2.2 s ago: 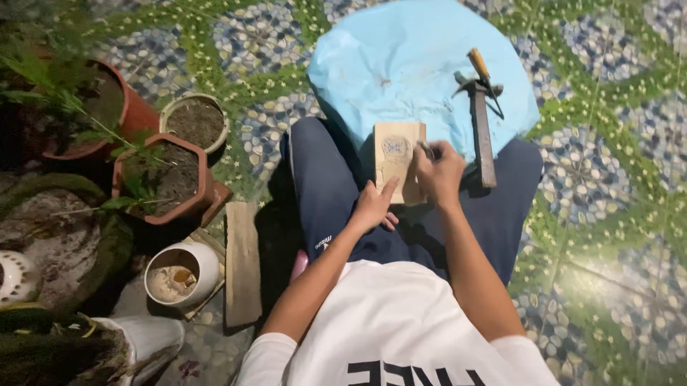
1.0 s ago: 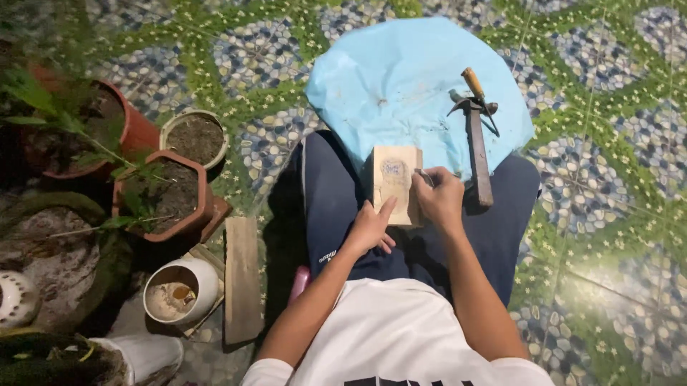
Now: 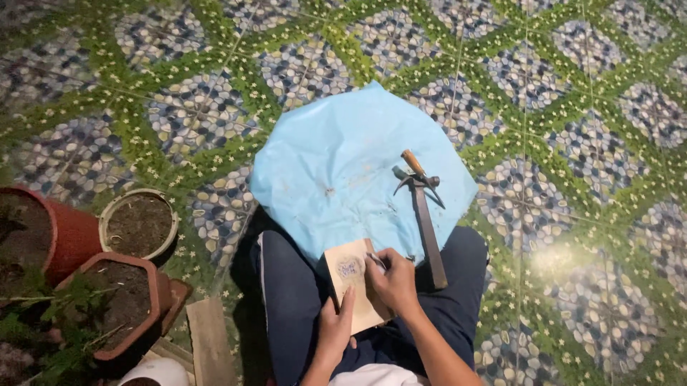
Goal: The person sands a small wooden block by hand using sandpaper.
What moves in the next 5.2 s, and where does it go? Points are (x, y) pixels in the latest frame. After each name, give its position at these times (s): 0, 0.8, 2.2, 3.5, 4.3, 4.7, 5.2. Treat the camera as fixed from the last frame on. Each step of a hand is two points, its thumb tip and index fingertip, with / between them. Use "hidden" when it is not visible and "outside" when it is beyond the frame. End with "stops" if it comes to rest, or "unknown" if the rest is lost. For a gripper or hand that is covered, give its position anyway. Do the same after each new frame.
left hand: (352, 290)/(356, 293) (369, 286)/(364, 284) (358, 276)/(351, 288) stops
right hand: (368, 259)/(375, 265) (372, 257)/(377, 266) (361, 248)/(369, 248) (361, 251)/(367, 251) (368, 264)/(372, 266) (367, 263)/(372, 263) (365, 260)/(369, 261)

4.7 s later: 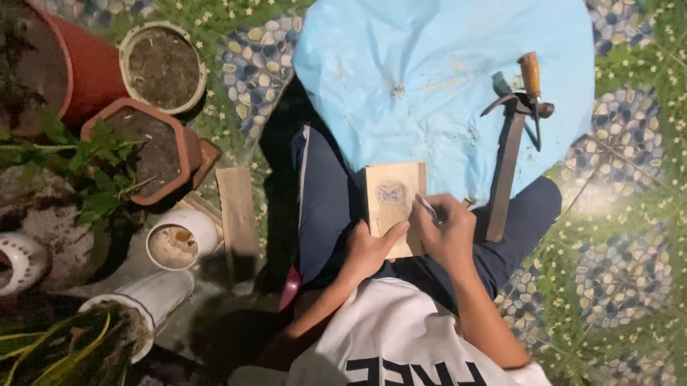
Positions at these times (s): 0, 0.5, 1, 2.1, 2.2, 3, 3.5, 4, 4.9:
small wooden block with blue marking: (395, 208) (394, 210) (394, 212) (382, 201) (380, 202) (376, 205) (371, 204) stops
folded piece of sandpaper: (427, 207) (426, 202) (424, 201) (421, 195) (421, 198) (417, 207) (416, 193) (409, 179) (418, 194)
left hand: (404, 223)/(386, 231) (403, 224)/(384, 231) (406, 228)/(389, 234) (358, 208)/(348, 204) (362, 219)/(343, 202) (366, 211)/(350, 206) stops
right hand: (418, 206)/(423, 207) (417, 202)/(421, 204) (418, 205)/(422, 202) (417, 190)/(421, 194) (409, 193)/(421, 199) (408, 202)/(423, 212) (405, 188)/(414, 194) (403, 175)/(410, 182) (408, 189)/(416, 196)

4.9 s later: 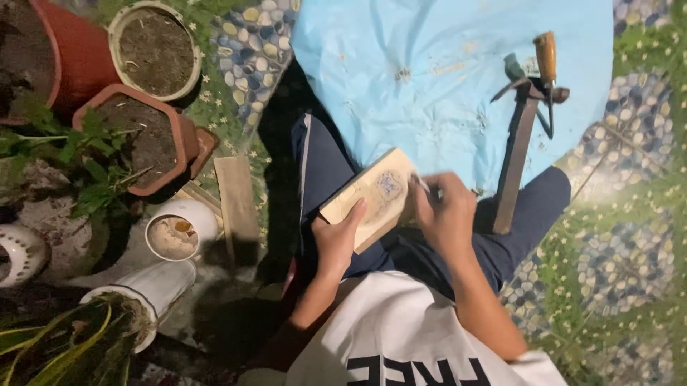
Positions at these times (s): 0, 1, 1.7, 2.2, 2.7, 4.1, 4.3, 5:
small wooden block with blue marking: (372, 199) (377, 203) (399, 203) (418, 196) (422, 187) (429, 175) stops
folded piece of sandpaper: (424, 187) (421, 208) (428, 230) (456, 203) (467, 193) (468, 135) stops
left hand: (370, 204)/(349, 199) (372, 209)/(354, 204) (397, 235)/(394, 227) (390, 236)/(392, 228) (429, 238)/(424, 227) (410, 233)/(397, 223) (410, 232)/(399, 223) (401, 224)/(386, 201)
right hand: (414, 181)/(422, 189) (425, 196)/(430, 208) (430, 218)/(436, 219) (451, 200)/(458, 205) (460, 190)/(469, 195) (501, 138)/(521, 124) (501, 152)/(528, 134) (463, 168)/(484, 150)

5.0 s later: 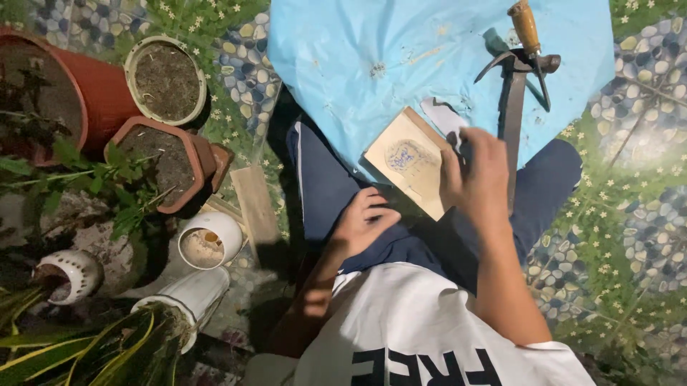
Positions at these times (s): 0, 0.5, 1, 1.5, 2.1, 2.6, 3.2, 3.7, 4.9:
small wooden block with blue marking: (411, 163) (409, 176) (393, 197) (390, 200) (390, 199) (387, 199) (386, 200) (386, 199) (395, 200)
folded piece of sandpaper: (444, 117) (444, 117) (444, 117) (435, 117) (432, 129) (393, 149) (383, 156) (389, 155) (423, 194)
left hand: (393, 215)/(379, 194) (419, 189)/(407, 191) (396, 213)/(381, 210) (397, 214)/(381, 213) (396, 216)/(379, 213) (397, 213)/(381, 211) (392, 215)/(376, 213) (392, 215)/(376, 213) (400, 216)/(393, 217)
right hand: (445, 152)/(463, 131) (448, 181)/(460, 169) (439, 144)/(461, 117) (443, 142)/(444, 114) (435, 136)/(437, 134) (404, 155)/(401, 147) (394, 158)/(395, 152) (402, 162)/(401, 156) (422, 201)/(430, 206)

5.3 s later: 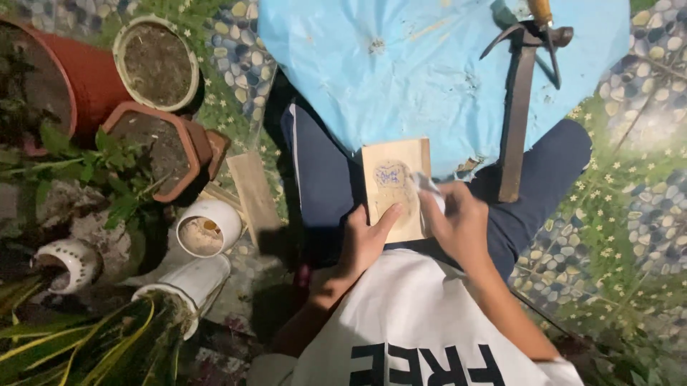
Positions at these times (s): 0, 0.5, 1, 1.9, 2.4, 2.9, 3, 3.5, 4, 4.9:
small wooden block with blue marking: (396, 190) (397, 189) (408, 170) (407, 167) (404, 171) (403, 171) (402, 171) (402, 173) stops
folded piece of sandpaper: (427, 189) (430, 202) (457, 192) (449, 163) (439, 160) (436, 154) (437, 155) (431, 149) (428, 139) (435, 148)
left hand: (403, 206)/(392, 204) (405, 205)/(396, 204) (419, 181)/(409, 204) (421, 180)/(411, 193) (420, 183)/(414, 196) (421, 186)/(414, 203) (424, 184)/(414, 204) (421, 185)/(409, 206) (420, 185)/(408, 208) (412, 191)/(417, 200)
right hand: (426, 194)/(435, 198) (428, 211)/(437, 214) (457, 195)/(463, 195) (443, 165)/(454, 164) (433, 164)/(444, 161) (431, 159)/(442, 158) (434, 159)/(443, 158) (427, 154)/(437, 150) (419, 142)/(431, 140) (427, 152)/(429, 153)

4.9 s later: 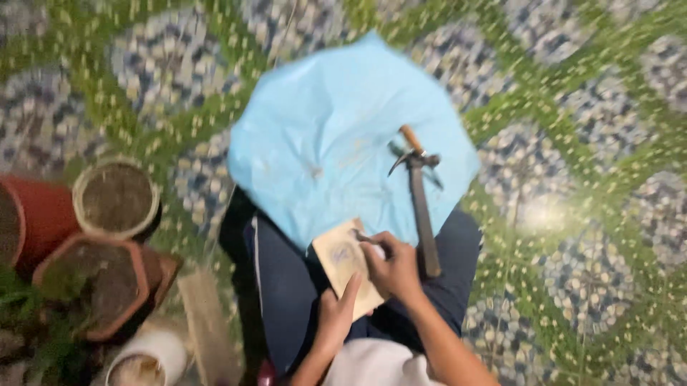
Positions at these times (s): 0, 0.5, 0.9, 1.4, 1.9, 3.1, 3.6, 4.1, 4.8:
small wooden block with blue marking: (348, 268) (348, 273) (348, 275) (346, 279) stops
folded piece of sandpaper: (368, 241) (366, 245) (375, 253) (376, 253) (368, 251) (368, 260) (372, 265) (372, 264) (363, 239)
left hand: (358, 278)/(364, 287) (357, 282)/(360, 286) (365, 282)/(354, 300) (371, 286)/(357, 303) (365, 288)/(354, 305) (364, 291)/(356, 305) (369, 290)/(360, 308) stops
right hand: (363, 245)/(365, 246) (363, 249)/(369, 253) (366, 254)/(376, 252) (373, 254)/(378, 253) (362, 253)/(371, 251) (362, 264)/(370, 262) (366, 269)/(378, 269) (367, 266)/(376, 267) (357, 242)/(368, 241)

